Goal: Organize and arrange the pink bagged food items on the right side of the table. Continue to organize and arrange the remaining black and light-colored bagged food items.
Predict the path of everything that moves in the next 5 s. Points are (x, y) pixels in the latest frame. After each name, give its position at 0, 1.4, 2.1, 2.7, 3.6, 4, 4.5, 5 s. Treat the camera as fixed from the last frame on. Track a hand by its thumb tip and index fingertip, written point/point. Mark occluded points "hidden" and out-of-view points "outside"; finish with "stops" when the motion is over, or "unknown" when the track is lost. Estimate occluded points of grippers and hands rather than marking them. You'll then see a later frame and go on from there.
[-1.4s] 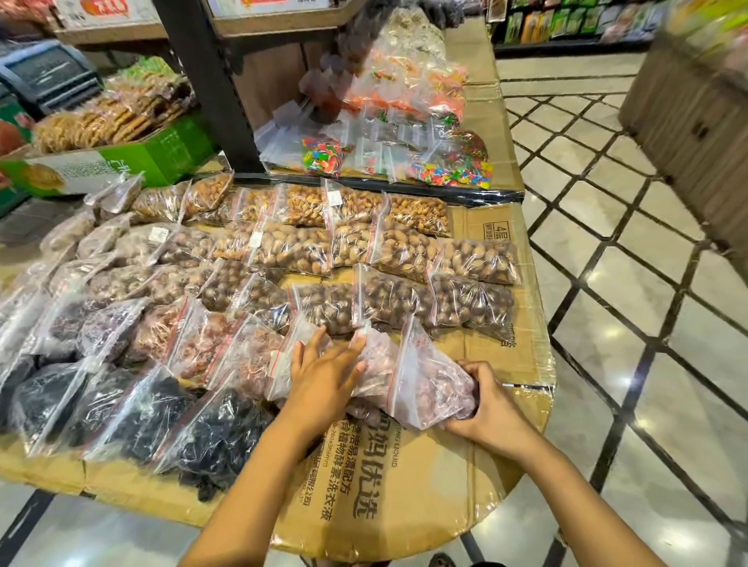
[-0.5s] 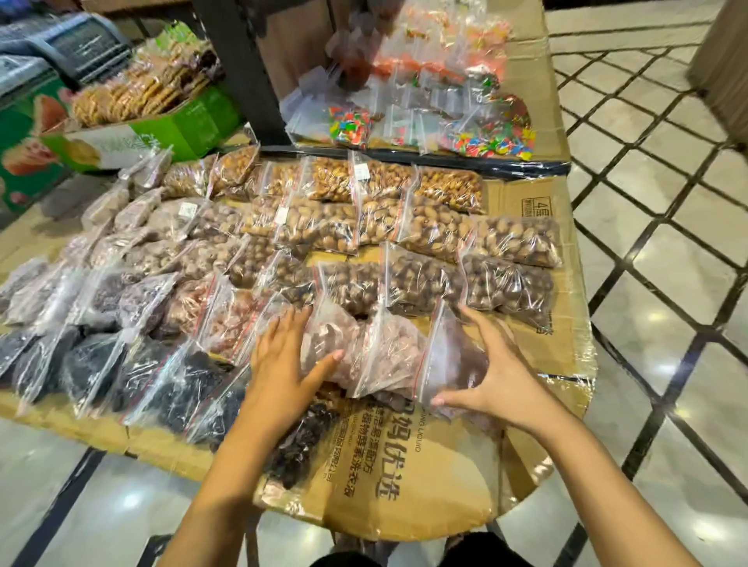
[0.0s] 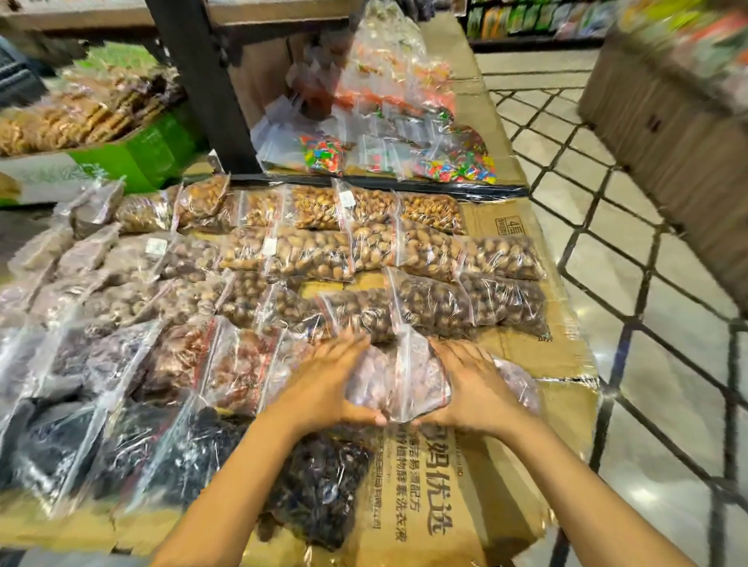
black dried fruit bag: (313, 485) (313, 485) (313, 485) (313, 485) (313, 485) (298, 476) (292, 471) (305, 479)
left hand: (389, 420)/(370, 329) (293, 430)/(312, 340) (225, 368)/(182, 336) (208, 339)/(205, 345) (203, 335)/(199, 353) (186, 394)/(182, 389) (170, 433)/(171, 451) (152, 436)/(160, 456)
right hand: (412, 423)/(429, 333) (316, 423)/(359, 339) (327, 422)/(361, 346) (244, 374)/(304, 344) (281, 378)/(284, 377) (258, 475)/(289, 427) (286, 535)/(319, 422) (292, 545)/(314, 446)

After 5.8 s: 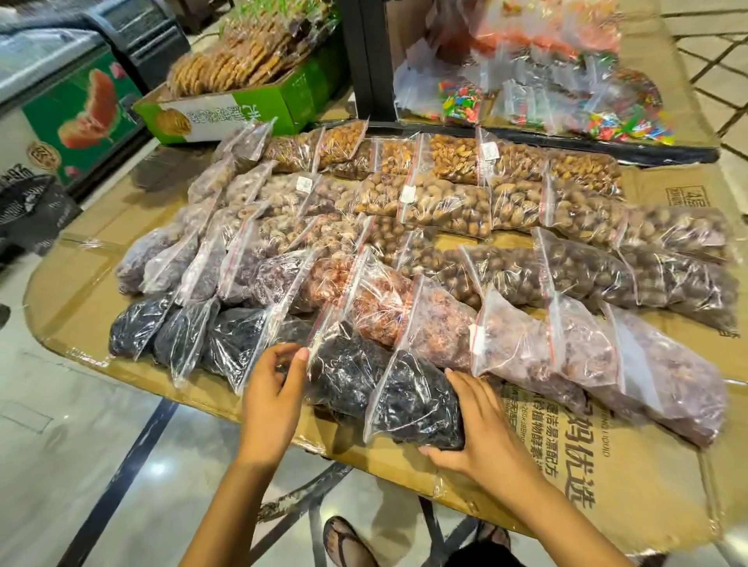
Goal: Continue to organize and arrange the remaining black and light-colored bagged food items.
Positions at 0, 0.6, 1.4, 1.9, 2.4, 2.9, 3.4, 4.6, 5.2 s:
black dried fruit bag: (415, 401) (440, 412) stops
black dried fruit bag: (140, 325) (140, 325) (160, 329) (173, 331) (176, 336) stops
black dried fruit bag: (185, 337) (175, 334) (208, 342) (220, 346) (227, 343) (232, 344) hidden (245, 361) (245, 361)
gray-purple dried plum bag: (171, 264) (171, 264) (171, 264) (171, 264) (171, 264) (171, 264) (169, 264) (160, 259) (155, 273)
left hand: (304, 349)/(303, 343) (212, 339)/(211, 322) (132, 363)/(143, 306) (117, 345)/(152, 304) (105, 345)/(140, 300) (111, 344)/(141, 305) (82, 264)/(103, 221) (107, 274)/(144, 216) (160, 238)/(205, 226)
right hand: (418, 452)/(450, 362) (287, 386)/(339, 344) (194, 325)/(224, 320) (206, 315)/(203, 326) (208, 316)/(191, 328) (208, 314)/(191, 325) (149, 248)/(165, 253) (205, 263)/(189, 276) (234, 268)/(230, 273)

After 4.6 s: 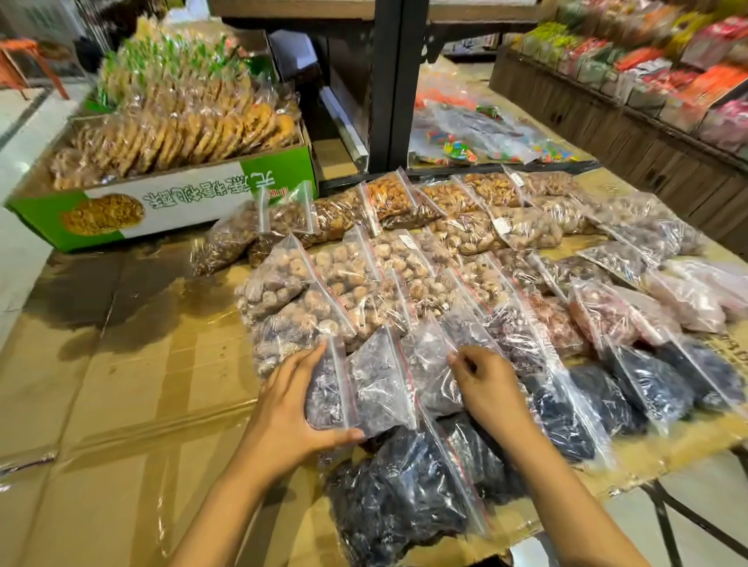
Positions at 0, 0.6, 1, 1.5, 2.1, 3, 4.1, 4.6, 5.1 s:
gray-purple dried plum bag: (327, 392) (306, 404) stops
gray-purple dried plum bag: (380, 382) (373, 406) (386, 385) stops
bag of round beige dried fruit: (273, 281) (273, 281) (273, 281) (273, 281) (283, 276) (287, 268) (294, 281) (298, 276) (272, 271)
left hand: (367, 436)/(325, 335) (425, 345)/(404, 315) (418, 320)/(388, 335) (433, 307)/(410, 308) (278, 277)/(244, 250) (285, 267)/(267, 253) (288, 269)/(257, 251) (293, 272)/(269, 250) (478, 321)/(441, 255)
right hand: (449, 356)/(456, 377) (501, 342)/(498, 349) (518, 338)/(524, 357) (523, 347)/(525, 354) (344, 282)/(346, 277) (338, 289)/(342, 297) (365, 264)/(362, 264) (379, 259)/(383, 253) (550, 323)/(569, 308)

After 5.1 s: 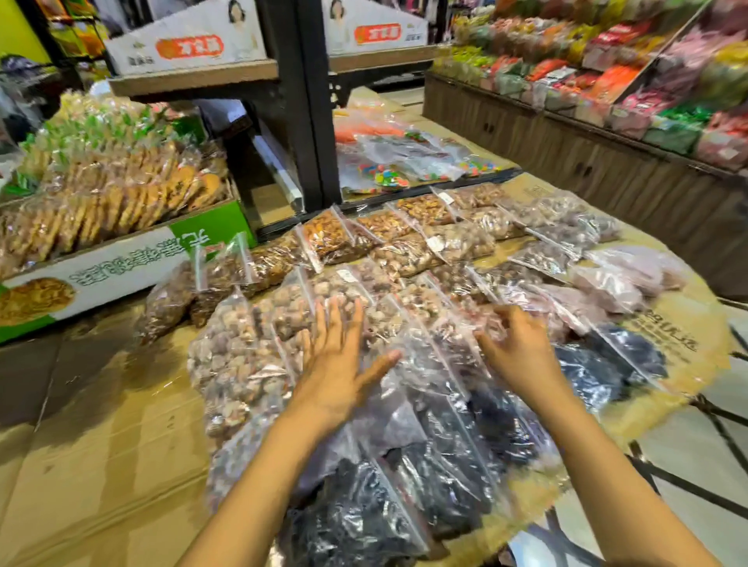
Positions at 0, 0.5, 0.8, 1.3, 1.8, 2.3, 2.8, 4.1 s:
pale pink dried fruit bag: (645, 265) (645, 265) (645, 265) (645, 265) (625, 269) (628, 269) (641, 281) (708, 259)
pale pink dried fruit bag: (622, 275) (622, 275) (622, 275) (622, 275) (622, 275) (628, 264) (639, 279) (663, 267)
pink dried fruit bag with white label: (608, 289) (607, 284) (605, 285) (624, 278) (654, 267) (654, 267) (642, 271) (630, 279)
left hand: (398, 351)/(360, 292) (569, 315)/(524, 267) (581, 304)/(537, 277) (595, 297)/(538, 278) (577, 286)/(528, 277) (682, 252)/(606, 238) (680, 291)/(631, 252) (617, 361)/(562, 347)
right hand: (477, 335)/(493, 318) (605, 302)/(625, 286) (604, 308)/(628, 293) (630, 295)/(631, 289) (658, 281)/(654, 246) (677, 282)/(647, 250) (683, 301)/(659, 258) (668, 374)/(605, 320)

